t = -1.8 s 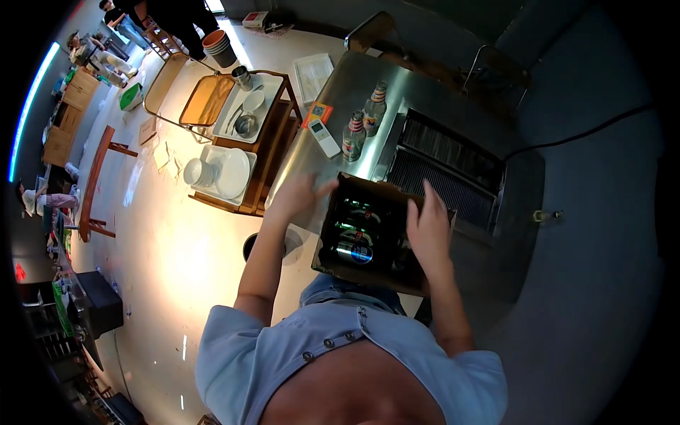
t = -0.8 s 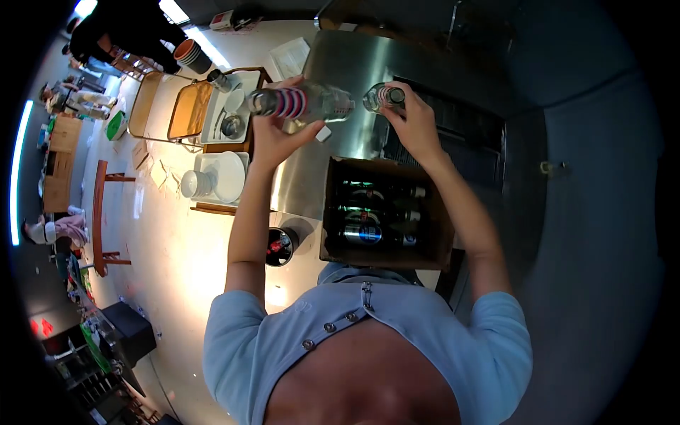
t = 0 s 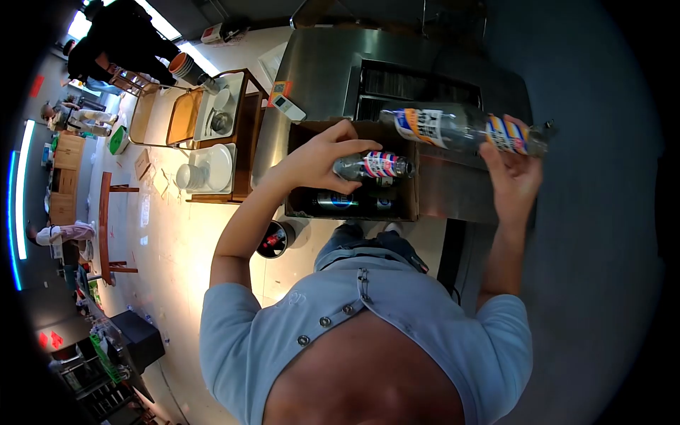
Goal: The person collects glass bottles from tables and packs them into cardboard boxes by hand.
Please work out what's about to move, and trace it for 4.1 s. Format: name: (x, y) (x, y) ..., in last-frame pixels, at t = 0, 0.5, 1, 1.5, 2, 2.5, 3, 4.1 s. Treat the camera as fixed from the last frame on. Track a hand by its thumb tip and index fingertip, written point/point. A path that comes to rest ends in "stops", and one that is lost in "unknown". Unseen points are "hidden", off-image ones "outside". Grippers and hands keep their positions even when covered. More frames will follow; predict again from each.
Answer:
clear glass bottle with pink-striped neck: (367, 167) (360, 161) (353, 149) (343, 151) (344, 146) (344, 146) (349, 159) hidden
clear glass bottle with orange label: (462, 129) (498, 155) (479, 140) (449, 142) (361, 167) (355, 172) (349, 183) hidden
left hand: (356, 185)/(378, 148) (363, 178)/(380, 153) (363, 155)/(377, 135) (346, 153)/(366, 135) (337, 188)/(349, 150) (337, 193)/(352, 164) (344, 186)/(349, 174) (268, 136)/(270, 135)
right hand: (485, 146)/(506, 118) (524, 172)/(541, 152) (513, 157)/(530, 139) (487, 158)/(502, 133) (388, 166)/(390, 162) (396, 186)/(397, 166) (383, 185)/(379, 177) (286, 126)/(292, 120)

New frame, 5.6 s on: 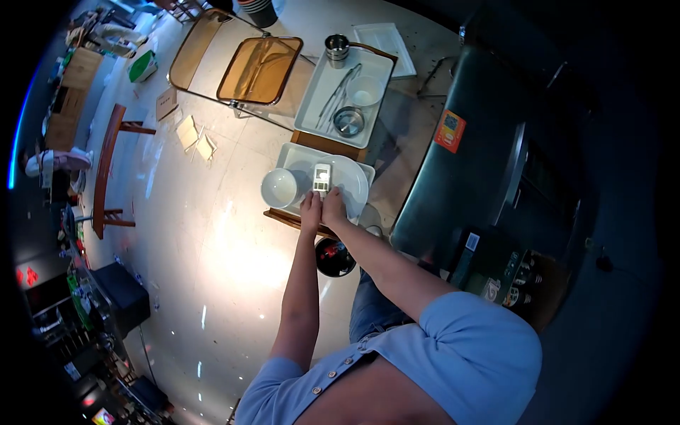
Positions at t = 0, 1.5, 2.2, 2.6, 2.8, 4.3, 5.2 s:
white remote control: (322, 178) hidden hidden hidden hidden (316, 193) (316, 193)
small oil bottle with spout: (597, 251) (597, 251) (598, 247) (595, 240) (590, 233) (583, 237) (583, 237)
left hand: (318, 193)/(316, 193) (584, 303)/(589, 292) (591, 249)/(598, 238) (590, 243)/(593, 234) (584, 238)/(587, 226) (570, 299)/(570, 295) (497, 310)/(484, 309)
right hand: (326, 195)/(331, 193) (576, 310)/(575, 306) (584, 255)/(590, 252) (586, 242)/(591, 240) (581, 238)/(586, 235) (565, 284)/(562, 277) (553, 297)/(555, 288)

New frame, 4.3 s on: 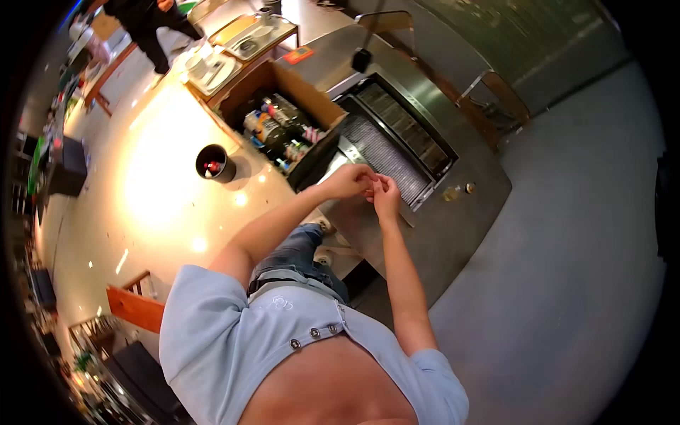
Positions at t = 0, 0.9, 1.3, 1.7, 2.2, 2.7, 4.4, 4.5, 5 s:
open cardboard box: (282, 122) (283, 122) (216, 133) (131, 199) (103, 280) (99, 296) (111, 315) (110, 315) (101, 318)
left hand: (371, 183)/(373, 180) (232, 97)/(227, 102) (164, 145)/(165, 154) (108, 240)/(115, 249) (103, 318)/(111, 321) (109, 323)/(114, 324) (106, 286)/(108, 288) (105, 288)/(106, 290) (105, 294)/(104, 289)
right hand: (376, 178)/(376, 175) (318, 139)/(328, 138) (250, 107)/(257, 106) (128, 152)/(133, 147) (89, 245)/(90, 241) (84, 274)/(85, 273) (107, 329)/(112, 335) stops

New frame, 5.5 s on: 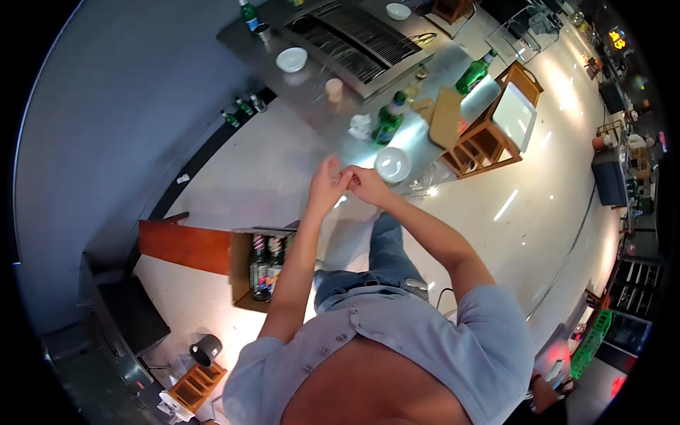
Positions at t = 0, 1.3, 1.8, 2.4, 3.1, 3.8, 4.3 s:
green beer bottle with blue label: (389, 119) (380, 104) (352, 95) (303, 75) (333, 40) (278, 220) (286, 253)
green beer bottle: (475, 73) (480, 84) (415, 92) (364, 58) (348, 51) (231, 239) (237, 290)
left hand: (349, 173)/(337, 158) (405, 109)/(381, 92) (371, 105)/(344, 86) (313, 80)/(299, 66) (318, 43)/(337, 35) (251, 206)/(283, 213) (260, 252)/(287, 251)
right hand: (348, 182)/(343, 178) (471, 83)/(491, 76) (406, 103)/(424, 81) (347, 72)/(370, 49) (327, 48)/(362, 51) (231, 228)/(227, 253) (223, 279)/(234, 302)

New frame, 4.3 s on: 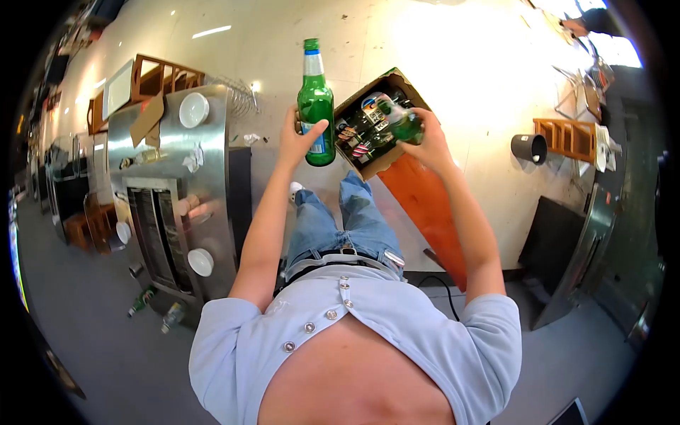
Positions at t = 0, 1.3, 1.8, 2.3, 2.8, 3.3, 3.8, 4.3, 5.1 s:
clear glass bottle with pink-striped neck: (372, 133) (372, 133) (372, 133) (372, 133) (372, 133) (372, 133) (384, 122) (379, 126) (387, 114)
clear glass bottle with orange label: (363, 115) (363, 115) (363, 115) (363, 115) (377, 111) (370, 103) stops
green beer bottle with blue label: (316, 106) (382, 95) (379, 103) (398, 113) (408, 132) (404, 131) (403, 131) (404, 130) (403, 125)
green beer bottle: (402, 121) (397, 139) (394, 140) (384, 151) stops
left hand: (327, 123)/(310, 105) (371, 120)/(356, 98) (368, 126)/(354, 107) (389, 130)/(379, 111) (372, 126)/(364, 103) (368, 116)/(368, 109) (389, 125)/(382, 119) (382, 127)/(377, 121) (380, 119)/(377, 114)
right hand: (404, 143)/(414, 112) (387, 140)/(382, 139) (386, 142)/(382, 137) (391, 118)/(398, 114) (404, 130)/(411, 131) (399, 128)/(408, 130) (401, 128)/(407, 131) (400, 127)/(406, 131) (396, 123)/(410, 128)

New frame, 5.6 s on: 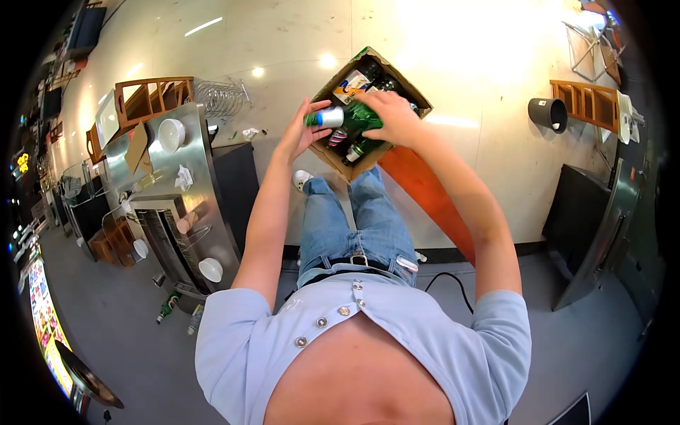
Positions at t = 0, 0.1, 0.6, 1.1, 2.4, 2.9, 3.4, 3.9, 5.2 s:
green beer bottle with blue label: (353, 117) (353, 128) (393, 122) (382, 124) stops
green beer bottle with blue label: hidden hidden (224, 338) (224, 338) (227, 356) (225, 362) (215, 363) (217, 369) (180, 290)
green beer bottle with white neck label: (167, 308) (167, 308) (167, 308) (167, 308) (167, 308) (167, 308) (165, 308) (172, 306) (221, 232)
left hand: (308, 99)/(330, 106) (313, 113)/(330, 115) (366, 158)/(361, 137) (322, 159)/(319, 150) (225, 349)/(225, 353) (222, 356)/(223, 356) (215, 352)/(216, 356) (219, 358)/(219, 361) (188, 289)/(173, 281)
right hand: (370, 134)/(359, 98) (366, 139)/(346, 113) (384, 146)/(366, 128) (349, 135)/(350, 126) (217, 344)/(215, 342) (201, 332)/(199, 328) (175, 323)/(159, 315) (176, 322)/(164, 318) (220, 270)/(191, 257)

